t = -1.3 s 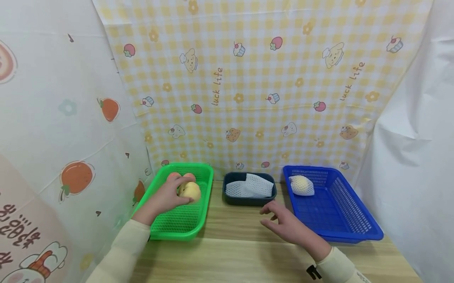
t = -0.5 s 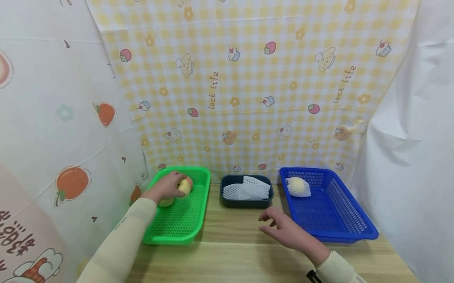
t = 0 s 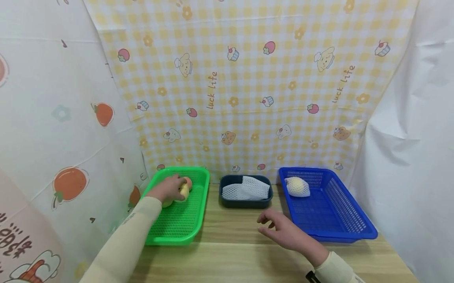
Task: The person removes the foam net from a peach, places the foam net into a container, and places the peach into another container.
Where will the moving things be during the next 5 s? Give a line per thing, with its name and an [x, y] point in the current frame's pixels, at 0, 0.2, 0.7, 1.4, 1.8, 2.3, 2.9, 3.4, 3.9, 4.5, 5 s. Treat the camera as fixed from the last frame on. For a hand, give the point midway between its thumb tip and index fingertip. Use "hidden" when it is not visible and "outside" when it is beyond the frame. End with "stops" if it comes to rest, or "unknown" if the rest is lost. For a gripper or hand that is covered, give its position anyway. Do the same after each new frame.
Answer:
left hand: [182, 191] [182, 193] [182, 192] [182, 194] [183, 193] [209, 190] [241, 207] [275, 212] [293, 218] [305, 218] [308, 221]
right hand: [255, 227] [255, 227] [255, 228] [255, 232] [257, 233] [264, 227] [276, 221] [301, 211] [307, 210] [305, 208] [306, 206]

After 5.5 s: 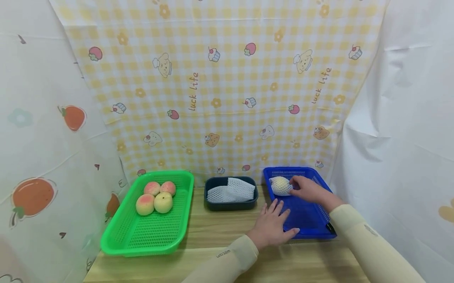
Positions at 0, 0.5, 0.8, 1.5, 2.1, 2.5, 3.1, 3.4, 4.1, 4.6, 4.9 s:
yellow peach: [281, 186] [280, 185] [279, 185] [278, 185] [281, 178] [281, 181] [275, 185] [263, 192] [233, 205] [229, 222] [227, 229]
white foam net: [282, 187] [281, 186] [279, 186] [278, 186] [282, 180] [281, 183] [276, 186] [264, 193] [233, 205] [229, 223] [228, 230]
right hand: [287, 190] [281, 183] [278, 185] [276, 186] [278, 178] [278, 179] [270, 186] [257, 193] [227, 207] [225, 223] [223, 232]

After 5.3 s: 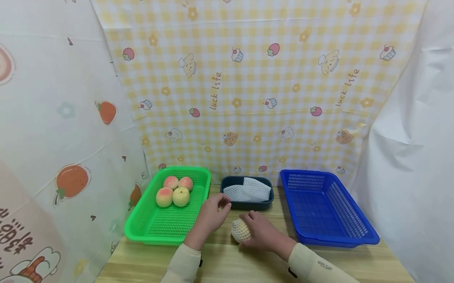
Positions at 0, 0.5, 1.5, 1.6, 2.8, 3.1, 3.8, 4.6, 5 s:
yellow peach: [242, 230] [244, 229] [247, 229] [247, 229] [249, 213] [249, 210] [248, 213] [242, 212] [242, 211]
white foam net: [243, 231] [244, 229] [248, 229] [248, 229] [250, 213] stops
left hand: [229, 204] [229, 205] [227, 206] [227, 206] [228, 208] [233, 211] [241, 214] stops
right hand: [238, 232] [239, 228] [250, 228] [247, 228] [247, 213] [248, 210] [245, 215] [241, 214] [240, 214]

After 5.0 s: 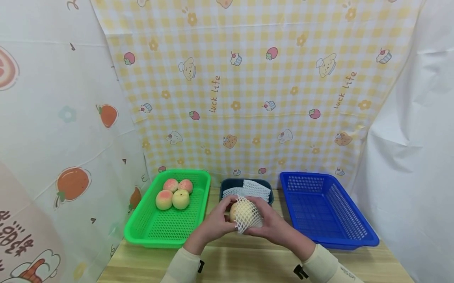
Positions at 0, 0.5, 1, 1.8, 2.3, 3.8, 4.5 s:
yellow peach: [241, 213] [239, 213] [237, 213] [234, 213] [231, 214] [224, 212] [221, 210]
white foam net: [248, 215] [248, 214] [249, 213] [253, 210] [240, 178] [232, 193] [236, 193]
left hand: [238, 215] [237, 213] [237, 212] [236, 212] [232, 213] [225, 212] [222, 209]
right hand: [240, 216] [244, 216] [249, 216] [252, 210] [246, 180] [235, 201] [235, 190]

